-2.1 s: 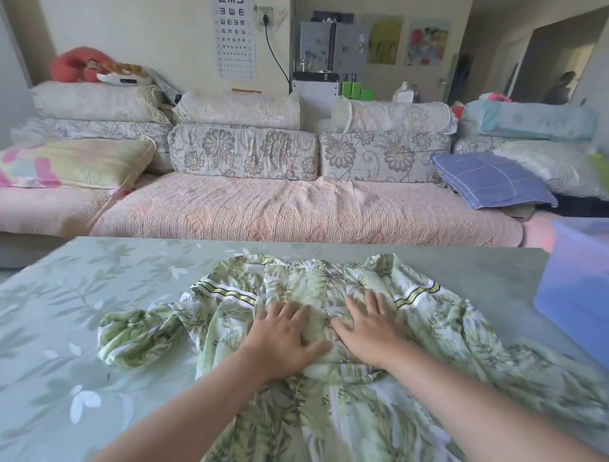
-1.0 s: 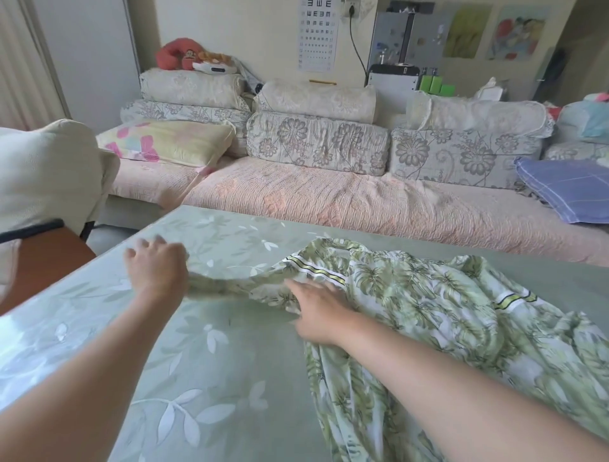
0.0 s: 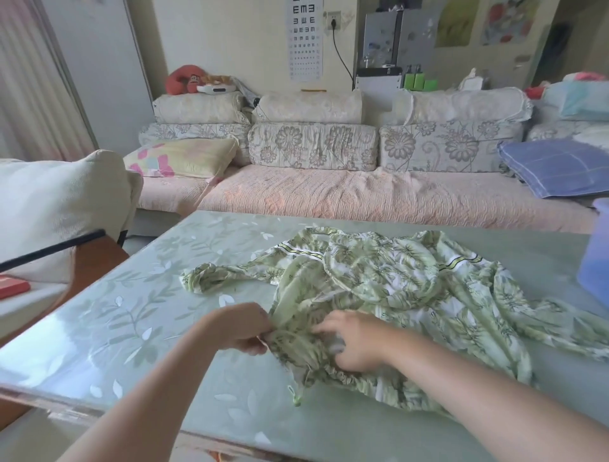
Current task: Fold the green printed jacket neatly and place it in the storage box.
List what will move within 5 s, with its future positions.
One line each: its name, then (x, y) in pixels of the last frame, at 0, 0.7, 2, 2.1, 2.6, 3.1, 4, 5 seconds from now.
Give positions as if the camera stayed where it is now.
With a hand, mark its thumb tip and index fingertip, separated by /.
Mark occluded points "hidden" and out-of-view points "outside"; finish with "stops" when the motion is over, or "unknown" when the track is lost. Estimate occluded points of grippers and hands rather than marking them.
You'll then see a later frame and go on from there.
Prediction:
green leaf-print jacket: (390, 314) (374, 305) (377, 313) (378, 316) (389, 316) (397, 311) (407, 313) (394, 313)
left hand: (269, 333)/(271, 336) (230, 281)/(235, 287) (323, 285)/(324, 242) (317, 285)/(330, 247) (343, 255)/(340, 270) (403, 268)/(399, 252) (434, 283)/(421, 262) (394, 277)/(391, 262)
right hand: (341, 354)/(308, 327) (244, 280)/(254, 268) (390, 246)/(390, 261) (407, 245)/(402, 263) (424, 263)/(435, 268) (441, 268)/(430, 241) (494, 255)/(495, 256) (398, 278)/(399, 259)

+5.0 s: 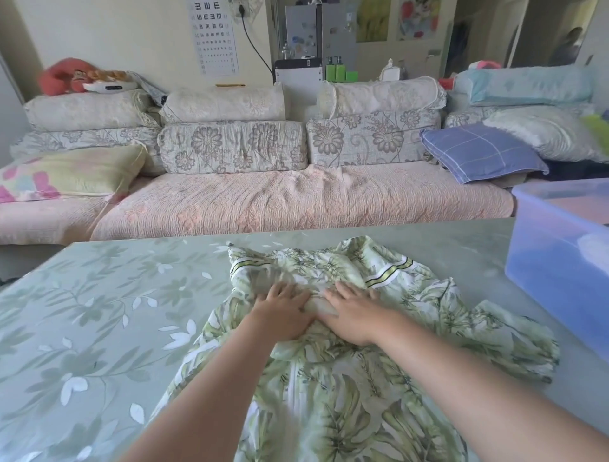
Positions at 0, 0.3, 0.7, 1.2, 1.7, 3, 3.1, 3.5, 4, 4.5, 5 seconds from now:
green leaf-print jacket: (319, 354) (320, 354) (307, 356) (320, 364) (325, 355) (316, 349) (315, 344) (315, 335) (317, 336) (303, 349) (293, 355)
left hand: (314, 307)/(312, 285) (329, 282)/(327, 260) (437, 332)/(428, 337) (471, 348)/(466, 261) (301, 288)/(298, 282) (318, 268)/(318, 257) (333, 276)/(326, 268) (285, 268)/(282, 258) (315, 277)/(304, 258) (221, 289)/(232, 290) (211, 318)/(182, 332)
right hand: (318, 309)/(321, 282) (363, 282)/(355, 261) (471, 316)/(464, 291) (453, 275)/(462, 290) (379, 263)/(383, 238) (390, 274)/(377, 261) (390, 261)/(378, 260) (362, 260)/(360, 233) (312, 299)/(310, 256) (369, 296)/(325, 272) (282, 300)/(274, 290)

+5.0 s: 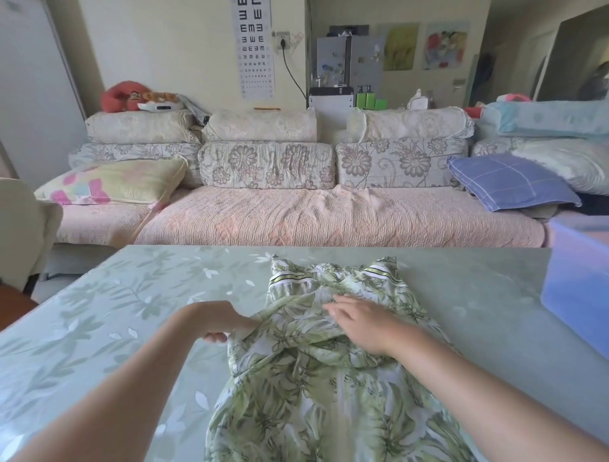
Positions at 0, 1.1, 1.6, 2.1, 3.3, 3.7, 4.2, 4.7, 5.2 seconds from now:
green leaf-print jacket: (338, 362) (346, 360) (344, 362) (336, 360) (357, 346) (364, 351) (365, 354) (369, 391) (387, 402)
left hand: (264, 321)/(233, 333) (335, 297)/(342, 291) (334, 313)/(327, 288) (264, 297)/(259, 287) (342, 299)/(331, 276) (339, 289)/(342, 272) (349, 310)/(341, 288) (327, 386)/(298, 378) (326, 397)/(315, 378)
right hand: (331, 309)/(320, 300) (362, 299)/(368, 270) (340, 323)/(342, 295) (314, 302)/(313, 279) (350, 264)/(350, 261) (366, 290)/(358, 274) (344, 297)/(343, 275) (355, 359)/(342, 332) (362, 436)/(332, 430)

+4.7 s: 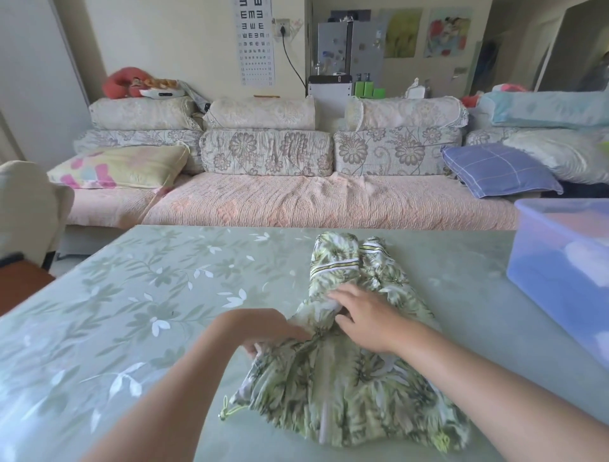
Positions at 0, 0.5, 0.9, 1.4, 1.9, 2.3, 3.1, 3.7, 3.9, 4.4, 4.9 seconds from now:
green leaf-print jacket: (347, 338) (359, 340) (367, 344) (362, 342) (360, 335) (363, 321) (366, 332) (372, 341) (375, 343) (372, 343) (355, 345)
left hand: (313, 332)/(290, 330) (310, 333)/(302, 322) (336, 339)/(352, 339) (343, 371)/(339, 338) (334, 269)/(334, 254) (339, 286)/(334, 263) (360, 319)/(359, 283) (373, 395)/(354, 338) (377, 379)/(364, 332) (406, 355)/(391, 330) (350, 302)/(355, 334)
right hand: (337, 312)/(327, 293) (338, 366)/(315, 364) (377, 352)/(376, 310) (364, 342)/(345, 324) (354, 256)/(347, 250) (352, 253)/(340, 247) (358, 300)/(356, 278) (364, 372)/(355, 341) (409, 352)/(383, 333) (439, 374)/(456, 385) (357, 354)/(364, 359)

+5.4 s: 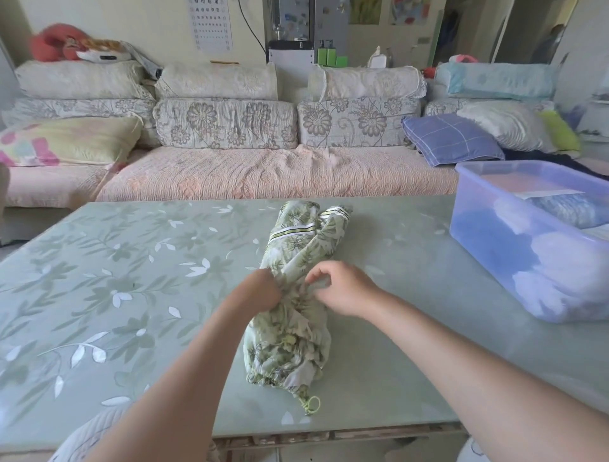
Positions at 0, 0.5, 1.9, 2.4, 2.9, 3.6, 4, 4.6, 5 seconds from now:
green leaf-print jacket: (293, 291) (289, 294) (292, 270) (294, 276) (285, 279) (280, 298) (279, 297) (277, 295) (274, 301)
left hand: (274, 288)/(269, 292) (305, 245)/(310, 234) (272, 230)/(272, 208) (280, 229)/(283, 217) (267, 227)/(258, 231) (275, 295)/(256, 278) (227, 278)/(239, 247) (283, 364)/(275, 304) (270, 359)/(266, 312)
right hand: (318, 287)/(305, 281) (301, 299)/(284, 294) (293, 226)/(286, 200) (291, 223)/(285, 212) (280, 246)/(270, 233) (258, 258)/(263, 239) (260, 281)/(261, 263) (276, 338)/(276, 296) (293, 381)/(274, 350)

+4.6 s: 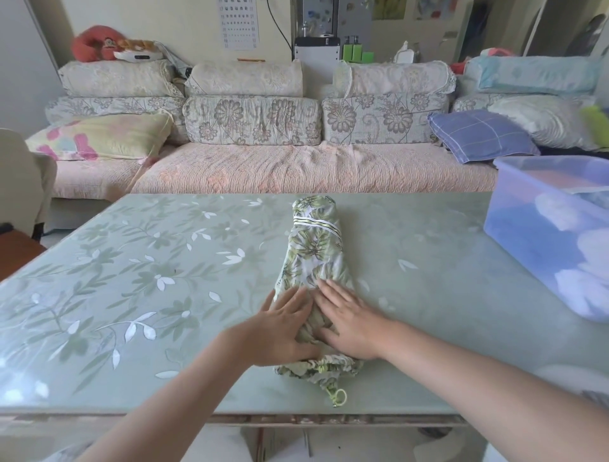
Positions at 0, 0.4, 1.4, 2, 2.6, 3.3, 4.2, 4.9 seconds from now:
green leaf-print jacket: (316, 284) (315, 289) (312, 251) (316, 251) (327, 266) (328, 263) (332, 258) (337, 266)
left hand: (324, 350)/(314, 292) (312, 344)/(305, 300) (300, 265)/(283, 256) (319, 310)/(309, 255) (307, 307)/(301, 312) (339, 277)/(336, 265) (337, 309)/(336, 262) (329, 259)/(332, 252)
right hand: (315, 325)/(313, 285) (335, 365)/(314, 336) (325, 271)/(318, 240) (320, 307)/(320, 257) (360, 294)/(373, 292) (357, 266)/(351, 253) (341, 299)/(334, 262) (352, 264)/(354, 266)

